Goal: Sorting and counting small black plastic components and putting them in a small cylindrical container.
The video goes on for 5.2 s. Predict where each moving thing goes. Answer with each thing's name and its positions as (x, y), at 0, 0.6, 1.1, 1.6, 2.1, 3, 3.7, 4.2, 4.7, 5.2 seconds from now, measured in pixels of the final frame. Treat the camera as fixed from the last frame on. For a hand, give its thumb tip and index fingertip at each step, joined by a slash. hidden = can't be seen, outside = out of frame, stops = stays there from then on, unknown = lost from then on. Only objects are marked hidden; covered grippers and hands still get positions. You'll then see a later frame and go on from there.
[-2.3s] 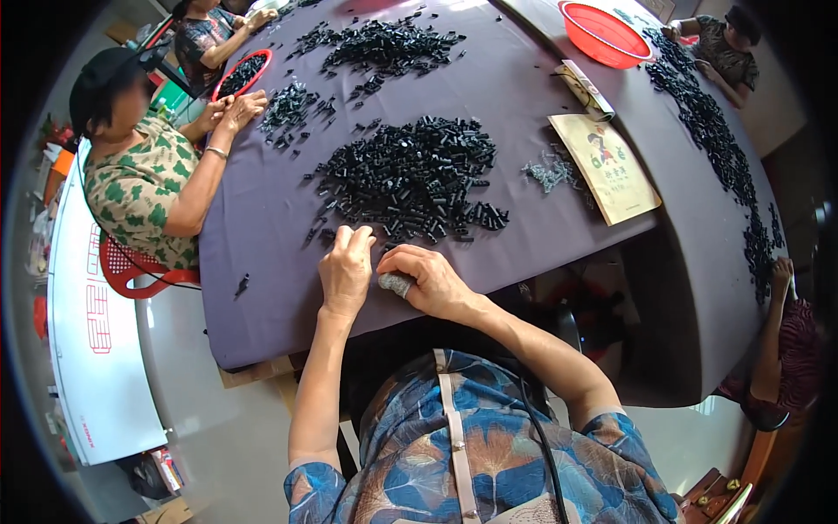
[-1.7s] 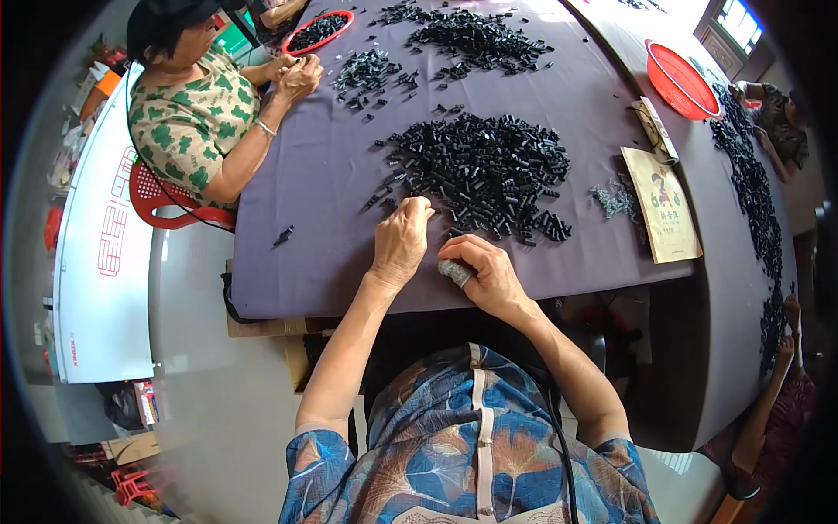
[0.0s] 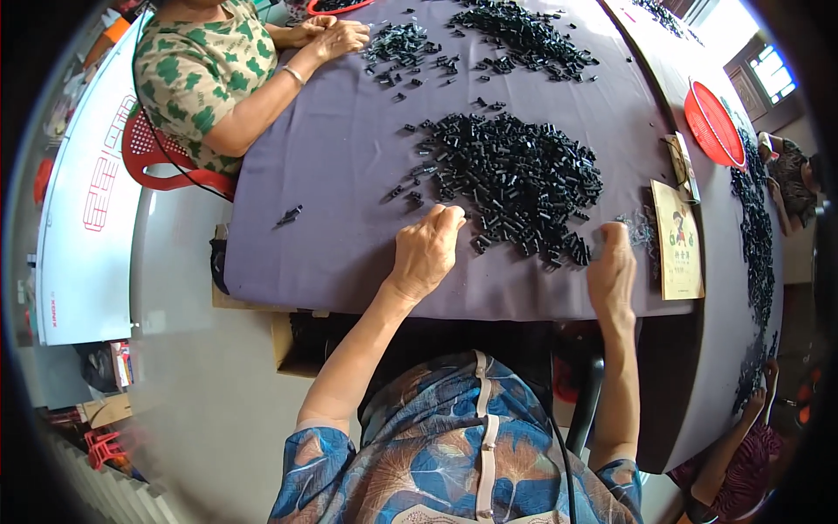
handful of small black plastic components: (463, 217) (465, 231) (469, 230) (478, 248) (477, 257) (474, 261) (463, 252) (459, 251) (456, 250) (453, 249)
left hand: (459, 224)/(456, 218) (470, 219)/(462, 221) (472, 207)/(468, 230) (481, 215)/(493, 234) (482, 222)/(492, 238) (482, 223)/(484, 244) (458, 219)/(464, 230) (445, 217)/(447, 230) (444, 222)/(447, 235) (449, 218)/(462, 226)
right hand: (606, 242)/(602, 229) (481, 248)/(479, 231) (476, 249)/(476, 232) (494, 258)/(490, 245) (488, 257)/(491, 242) (495, 262)/(491, 245) (481, 273)/(477, 251) (517, 258)/(509, 237) (491, 251)/(481, 229) (483, 249)/(486, 236)

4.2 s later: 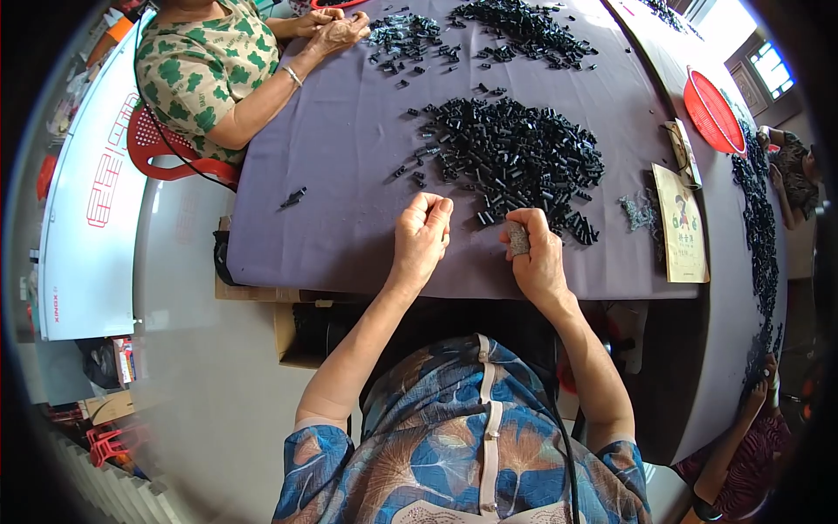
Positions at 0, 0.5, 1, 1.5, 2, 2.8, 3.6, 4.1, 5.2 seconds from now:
handful of small black plastic components: (460, 231) (457, 230) (454, 229) (470, 229) (471, 227) (467, 233) (470, 240) (463, 241) (448, 244)
left hand: (446, 197)/(448, 210) (445, 202)/(448, 215) (450, 197)/(463, 206) (471, 196)/(478, 205) (473, 195)/(479, 203) (471, 194)/(472, 205) (478, 205)/(477, 219) (468, 206)/(468, 222) (457, 201)/(457, 221)
right hand: (518, 237)/(509, 216) (492, 232)/(482, 210) (484, 230)/(487, 216) (495, 227)/(495, 205) (492, 225)/(495, 207) (497, 232)/(486, 205) (496, 238)/(486, 217) (488, 244)/(481, 222) (475, 242)/(468, 212)

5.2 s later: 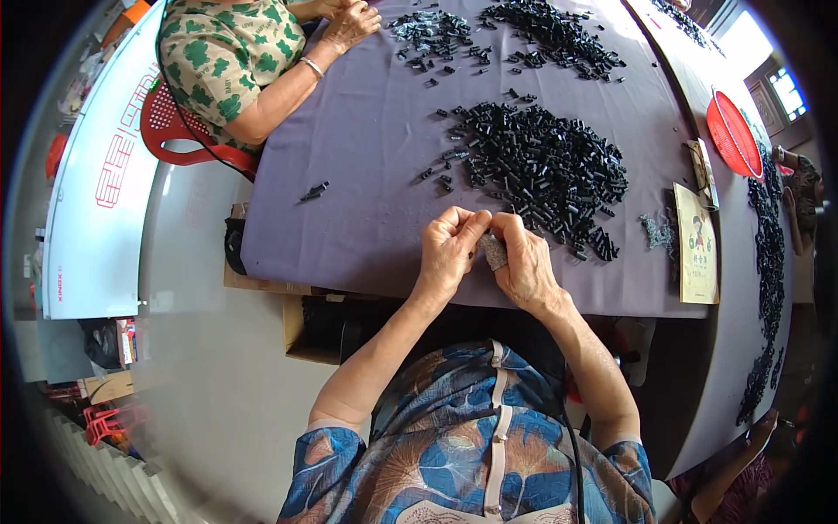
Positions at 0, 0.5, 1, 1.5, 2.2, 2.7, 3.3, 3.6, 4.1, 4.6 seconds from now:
handful of small black plastic components: (471, 252) hidden hidden hidden (446, 246) hidden hidden hidden hidden hidden
left hand: (483, 209)/(481, 229) (509, 235)/(507, 254) (507, 217)/(516, 231) (507, 225)/(507, 237) (448, 213)/(457, 226) (278, 299)/(285, 301) (299, 318)/(294, 306) (274, 295)/(267, 284) (444, 174)/(445, 157) (472, 186)/(477, 175)
right hand: (497, 251)/(493, 221) (521, 265)/(517, 251) (521, 243)/(518, 229) (511, 234)/(518, 235) (529, 256)/(512, 226) (525, 266)/(509, 244) (517, 272)/(502, 249) (515, 272)/(501, 249) (506, 278)/(495, 253) (507, 279)/(495, 251)

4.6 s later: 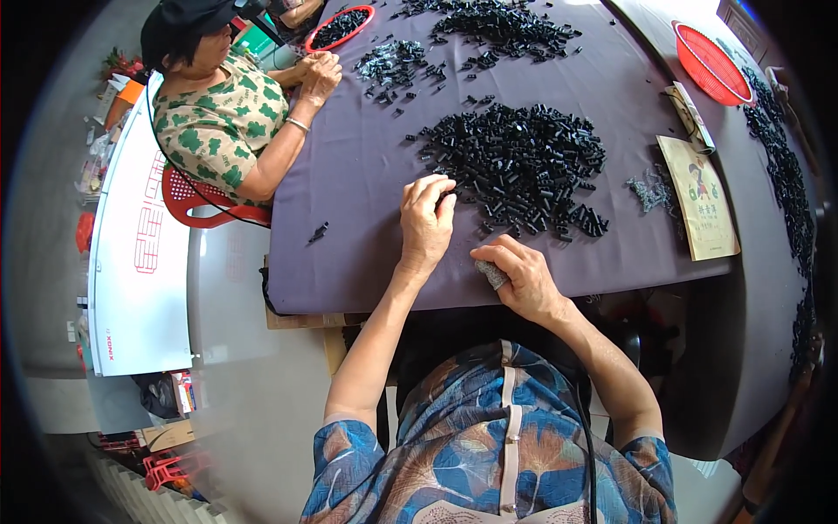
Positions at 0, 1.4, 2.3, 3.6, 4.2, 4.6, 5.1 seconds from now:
small black plastic component: hidden (433, 209) (429, 215) hidden hidden (443, 225) (477, 234)
left hand: (451, 197)/(453, 185) (415, 213)/(420, 203) (436, 225)/(430, 209) (445, 216)/(441, 214) (447, 215)/(446, 212) (435, 216)/(435, 217) (468, 223)/(466, 225)
right hand: (499, 277)/(477, 252) (500, 275)/(479, 252) (500, 275)/(478, 252) (488, 219)/(473, 204) (483, 189)/(483, 188) (481, 208)/(479, 200) (493, 252)/(487, 233)

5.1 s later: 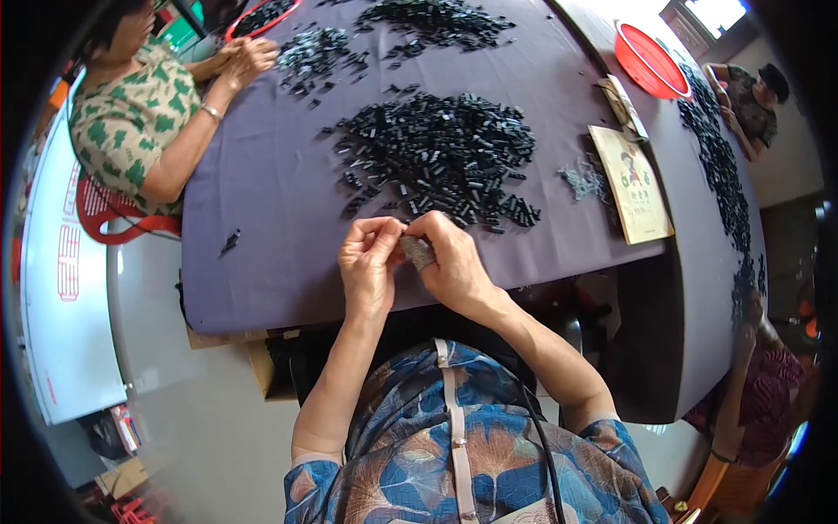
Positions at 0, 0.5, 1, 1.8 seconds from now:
small black plastic component: (402, 232) (413, 250) (393, 237) (377, 235)
left hand: (391, 221)/(389, 223) (400, 242)/(398, 244) (381, 229)/(386, 226) (364, 227)/(367, 223)
right hand: (420, 249)/(413, 231) (423, 262)/(430, 248) (453, 275)/(455, 259) (517, 208)/(512, 179)

